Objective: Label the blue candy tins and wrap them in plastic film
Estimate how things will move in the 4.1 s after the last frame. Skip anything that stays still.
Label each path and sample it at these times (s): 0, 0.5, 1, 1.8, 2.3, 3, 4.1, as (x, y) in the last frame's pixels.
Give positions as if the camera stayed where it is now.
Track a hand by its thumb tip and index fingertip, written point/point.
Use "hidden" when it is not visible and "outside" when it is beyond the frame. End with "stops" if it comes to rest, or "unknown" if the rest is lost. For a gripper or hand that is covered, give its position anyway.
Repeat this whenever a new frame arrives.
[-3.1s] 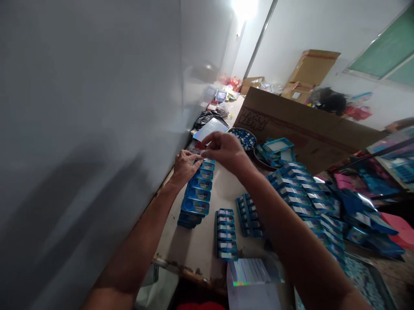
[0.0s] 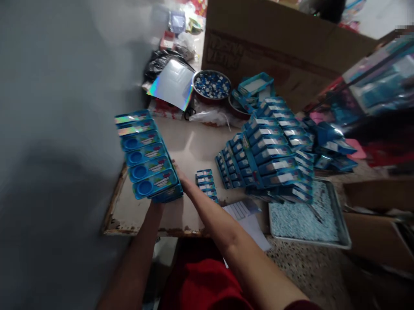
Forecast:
mostly used white label sheet: (247, 226) (253, 229) (243, 234) (220, 224) (206, 223) (217, 220) (209, 218)
holographic label strip: hidden hidden hidden hidden hidden (232, 187) (128, 146)

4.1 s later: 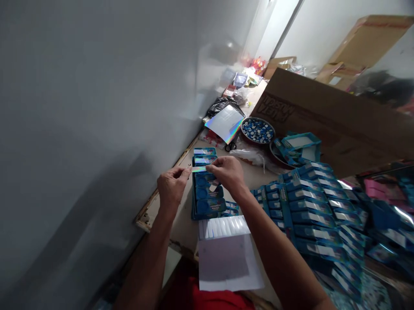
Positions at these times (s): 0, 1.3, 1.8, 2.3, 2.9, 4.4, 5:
holographic label strip: hidden (208, 180) (199, 178) (200, 181) (203, 179) stops
holographic label strip: hidden hidden hidden hidden hidden (249, 234) (228, 222)
left hand: (191, 166)/(191, 174) (201, 183)/(197, 188) (193, 178)/(186, 183) (197, 182)/(188, 187) (221, 235)/(220, 235) (241, 214)/(243, 219) (222, 226)/(217, 230)
right hand: (209, 167)/(210, 171) (214, 157)/(222, 161) (210, 174)/(218, 167) unknown

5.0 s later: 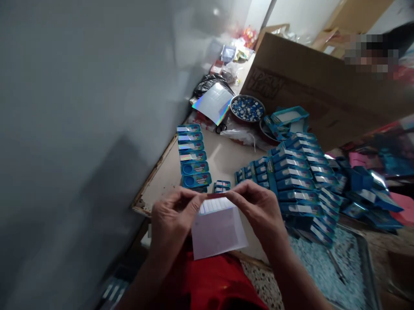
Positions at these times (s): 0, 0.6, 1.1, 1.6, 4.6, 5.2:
holographic label strip: (216, 195) (185, 168) (188, 167) stops
left hand: (205, 194)/(201, 200) (179, 166)/(174, 173) (183, 169)/(179, 178) (197, 205)/(193, 209) unknown
right hand: (227, 191)/(231, 200) (195, 163)/(197, 168) (193, 162)/(206, 157) (229, 199)/(239, 191) unknown

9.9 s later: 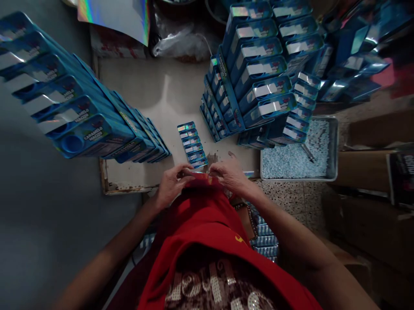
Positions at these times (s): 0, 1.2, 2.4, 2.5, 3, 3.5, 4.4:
full holographic label sheet: (207, 183) (216, 174) (221, 160) (220, 162) (211, 166) (213, 157) (213, 159)
left hand: (194, 177)/(194, 169) (193, 170)/(192, 169) (197, 148)/(195, 151) (195, 148)/(193, 152) (188, 151)/(187, 153) (189, 144)/(189, 147) (187, 146)/(188, 148)
right hand: (210, 174)/(211, 176) (200, 168)/(203, 172) (197, 157)/(194, 147) (195, 160)/(192, 148) (192, 162)/(189, 157) (193, 155)/(192, 155) (193, 162)/(193, 162)

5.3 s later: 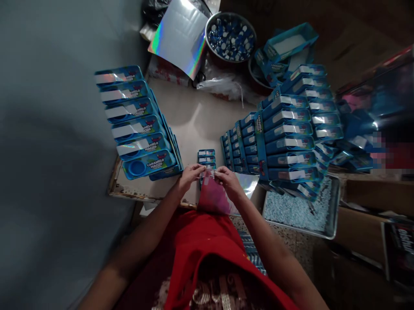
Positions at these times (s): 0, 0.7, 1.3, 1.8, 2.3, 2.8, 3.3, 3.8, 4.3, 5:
holographic label strip: hidden hidden hidden (205, 168) (215, 161) (220, 174) (214, 181) (119, 179) (125, 170) (145, 166)
left hand: (207, 168)/(206, 170) (210, 174)/(206, 168) (210, 173)/(207, 166) (212, 171)/(209, 169) (216, 177)/(207, 159) (211, 179)/(208, 177) (205, 181)/(202, 186) (96, 188)/(96, 203) (105, 176)/(105, 185) (97, 138)/(104, 129)
right hand: (215, 173)/(217, 175) (211, 169)/(212, 171) (209, 168)/(207, 170) (205, 161)/(204, 162) (219, 158)/(224, 162) (228, 175)/(232, 178) (222, 181)/(231, 184) (144, 167)/(157, 180) (145, 161)/(155, 171) (143, 121)/(153, 117)

